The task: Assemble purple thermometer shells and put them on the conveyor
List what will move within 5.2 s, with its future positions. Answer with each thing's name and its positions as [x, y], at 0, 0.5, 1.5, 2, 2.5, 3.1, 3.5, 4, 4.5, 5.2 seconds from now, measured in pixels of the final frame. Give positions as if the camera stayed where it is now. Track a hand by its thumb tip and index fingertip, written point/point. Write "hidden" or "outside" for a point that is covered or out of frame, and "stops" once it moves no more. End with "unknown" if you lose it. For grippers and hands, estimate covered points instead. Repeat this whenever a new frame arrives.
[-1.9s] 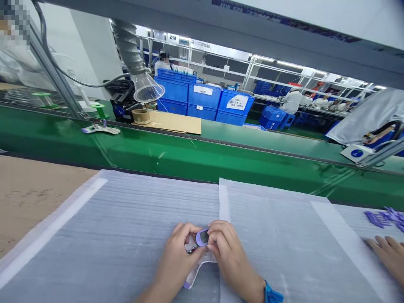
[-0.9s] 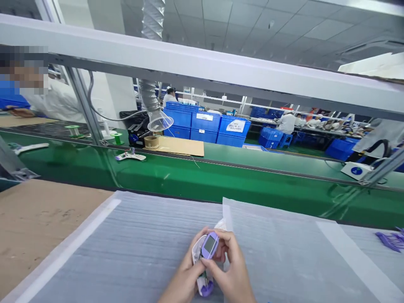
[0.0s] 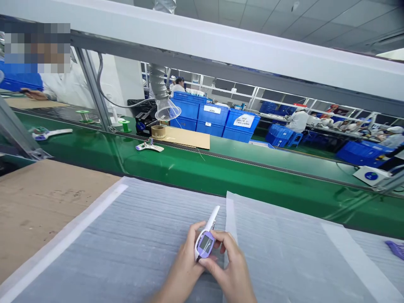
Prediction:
white and purple thermometer shell: [205, 240] [206, 239] hidden hidden hidden [327, 262] stops
white and purple thermometer shell: [150, 146] [150, 146] [150, 146] [174, 149] [210, 166] [245, 252] [229, 254] [223, 249] [221, 248] [226, 253]
left hand: [211, 255]/[207, 226] [210, 249]/[212, 233] unknown

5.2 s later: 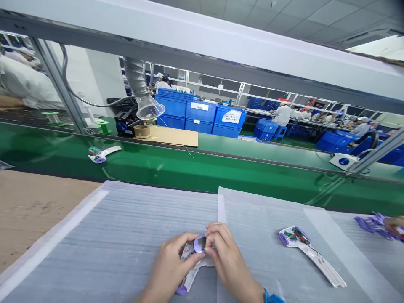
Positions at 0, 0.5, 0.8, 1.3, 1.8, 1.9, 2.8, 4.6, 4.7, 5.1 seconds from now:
white and purple thermometer shell: [196, 257] [194, 249] [200, 245] [193, 244] [191, 247] [191, 247] [207, 291] [339, 222] stops
white and purple thermometer shell: [102, 153] [102, 153] [102, 153] [102, 153] [102, 153] [102, 153] [102, 153] [102, 153] [201, 153] [256, 182]
left hand: [201, 253]/[202, 241] [194, 247]/[195, 241] [204, 250]/[199, 224] [205, 253]/[198, 224] [202, 252]/[201, 232] [204, 256]/[202, 238] [211, 302]/[210, 273] unknown
right hand: [211, 244]/[206, 252] [197, 252]/[201, 232] [204, 244]/[209, 224] [197, 257]/[201, 235] [192, 263]/[199, 237] [194, 262]/[200, 237] [212, 287]/[203, 259] [214, 224]/[212, 228] [215, 222]/[213, 227] unknown

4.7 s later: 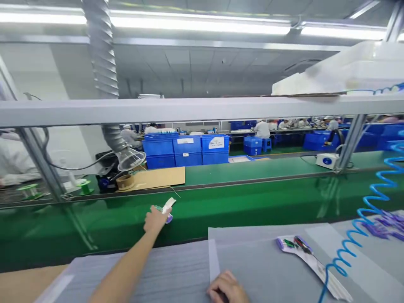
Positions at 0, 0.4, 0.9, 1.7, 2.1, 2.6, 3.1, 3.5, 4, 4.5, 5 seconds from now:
white and purple thermometer shell: [166, 210] [185, 250] outside outside outside outside outside outside stops
left hand: [161, 209]/[155, 209] [180, 248]/[177, 228] outside/[197, 296] outside outside outside outside outside outside outside outside

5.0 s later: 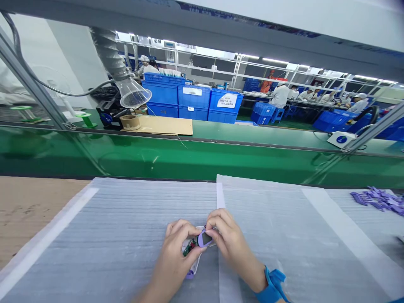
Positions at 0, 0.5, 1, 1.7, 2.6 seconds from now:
white and purple thermometer shell: [199, 246] [192, 239] [199, 231] [196, 232] [201, 246]
left hand: [202, 243]/[201, 241] [195, 232]/[190, 230] [198, 236]/[193, 216] [200, 244]/[200, 215] [211, 253]/[212, 239]
right hand: [210, 227]/[208, 235] [211, 230]/[207, 233] [200, 235]/[205, 217] [196, 246]/[198, 228] [207, 240]/[205, 233]

